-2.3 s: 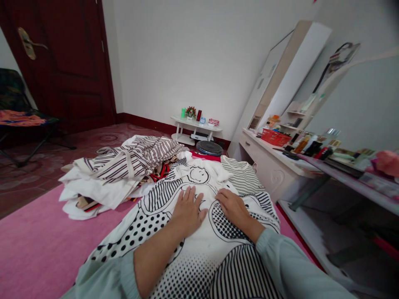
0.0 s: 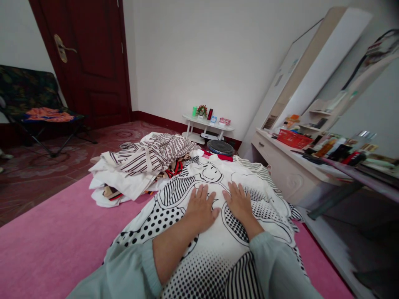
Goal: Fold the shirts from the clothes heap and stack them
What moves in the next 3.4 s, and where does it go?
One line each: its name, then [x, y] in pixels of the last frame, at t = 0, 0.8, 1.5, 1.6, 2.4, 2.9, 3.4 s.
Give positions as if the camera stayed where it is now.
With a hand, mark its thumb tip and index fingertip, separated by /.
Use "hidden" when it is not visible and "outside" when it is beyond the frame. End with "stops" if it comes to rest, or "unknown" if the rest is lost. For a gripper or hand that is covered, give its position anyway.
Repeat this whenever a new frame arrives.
white shirt with black dot and stripe cartoon print: [215, 233] [214, 231] [213, 233] [212, 234] [211, 231] [215, 229] [208, 241]
right hand: [225, 191]/[229, 182] [229, 191]/[230, 186] [231, 190]/[231, 186] [240, 183]/[243, 176] [237, 177]/[244, 166] [250, 208]/[246, 199] [300, 207]/[300, 202]

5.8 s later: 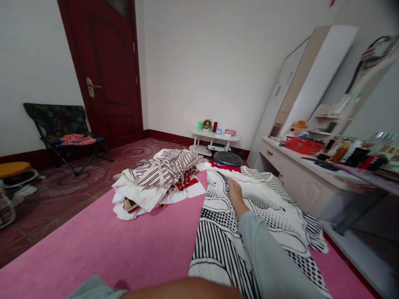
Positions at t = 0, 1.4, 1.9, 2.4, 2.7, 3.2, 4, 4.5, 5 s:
white shirt with black dot and stripe cartoon print: [240, 233] [234, 230] [235, 231] [238, 232] [248, 236] [241, 232] [234, 229] [238, 230] [242, 232]
left hand: outside [226, 220]/[219, 204] [226, 219]/[218, 204] [226, 220]/[219, 204] [226, 220]/[220, 205] [216, 212]/[215, 200] [212, 213]/[217, 208] [209, 208]/[211, 207] [212, 209]/[214, 210]
right hand: [230, 179]/[227, 177] [217, 173]/[211, 166] [219, 167]/[219, 165] unknown

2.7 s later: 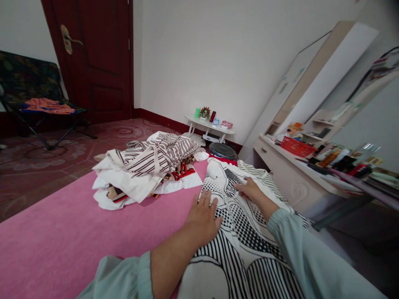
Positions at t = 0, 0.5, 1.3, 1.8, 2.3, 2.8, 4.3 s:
white shirt with black dot and stripe cartoon print: [243, 233] [237, 228] [229, 224] [233, 226] [237, 228] [243, 233] [252, 241]
left hand: [224, 217]/[218, 199] [215, 208]/[214, 194] [209, 208]/[215, 203] [207, 203]/[208, 201] [210, 203]/[211, 204] [233, 224]/[234, 214] [231, 233]/[232, 215]
right hand: [233, 184]/[240, 180] [233, 171]/[228, 166] [213, 158]/[214, 154] [228, 172]/[232, 174] [231, 173]/[237, 175] [238, 177]/[245, 181] [296, 218]/[302, 222]

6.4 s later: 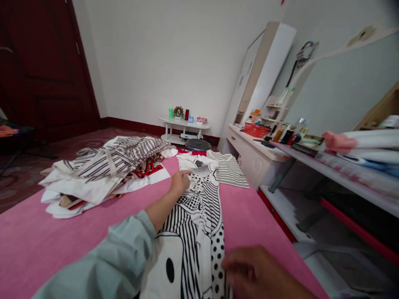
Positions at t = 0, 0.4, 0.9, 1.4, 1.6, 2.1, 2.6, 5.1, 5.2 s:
white shirt with black dot and stripe cartoon print: [198, 218] [199, 210] [199, 210] [199, 209] [198, 210] [196, 215] [194, 218] [189, 205] [189, 204]
left hand: [186, 178]/[191, 172] [187, 181]/[192, 181] [188, 180]/[189, 176] [184, 180]/[185, 167] [182, 180]/[181, 167] [184, 177]/[185, 165] [189, 180]/[189, 182] [176, 171]/[179, 177] [176, 175]/[179, 179]

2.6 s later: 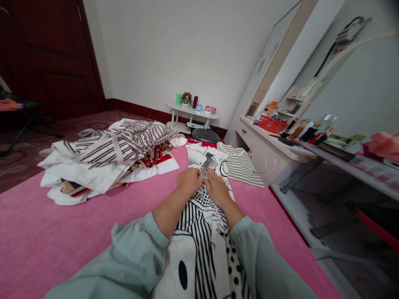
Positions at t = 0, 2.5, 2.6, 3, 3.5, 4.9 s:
white shirt with black dot and stripe cartoon print: [204, 214] [202, 202] [202, 201] [208, 202] [192, 266] [190, 233]
left hand: [201, 174]/[201, 176] [191, 165]/[193, 171] [190, 169]/[192, 173] [187, 215]/[186, 180] outside/[152, 268] [184, 151]/[185, 147]
right hand: [206, 179]/[205, 170] [233, 178]/[226, 181] [230, 185]/[225, 186] [238, 235]/[230, 211] outside [206, 175]/[209, 164]

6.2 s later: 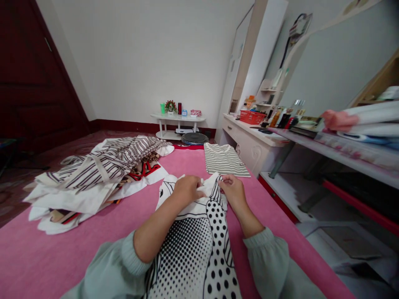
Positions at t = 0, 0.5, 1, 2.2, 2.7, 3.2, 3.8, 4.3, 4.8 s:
white shirt with black dot and stripe cartoon print: [193, 237] [191, 236] [193, 236] [193, 234] [186, 232] [187, 247] [185, 265] [181, 285] [187, 249]
left hand: [204, 196]/[200, 190] [205, 178]/[201, 160] [198, 176]/[201, 174] [193, 195]/[193, 179] [168, 184]/[170, 179] [157, 229]/[162, 203] outside outside [191, 232]/[195, 208]
right hand: [218, 180]/[220, 179] [210, 176]/[204, 179] [214, 185]/[215, 181] [216, 184]/[221, 177] [213, 186]/[210, 180] [221, 220]/[213, 203] outside outside [191, 228]/[200, 202]

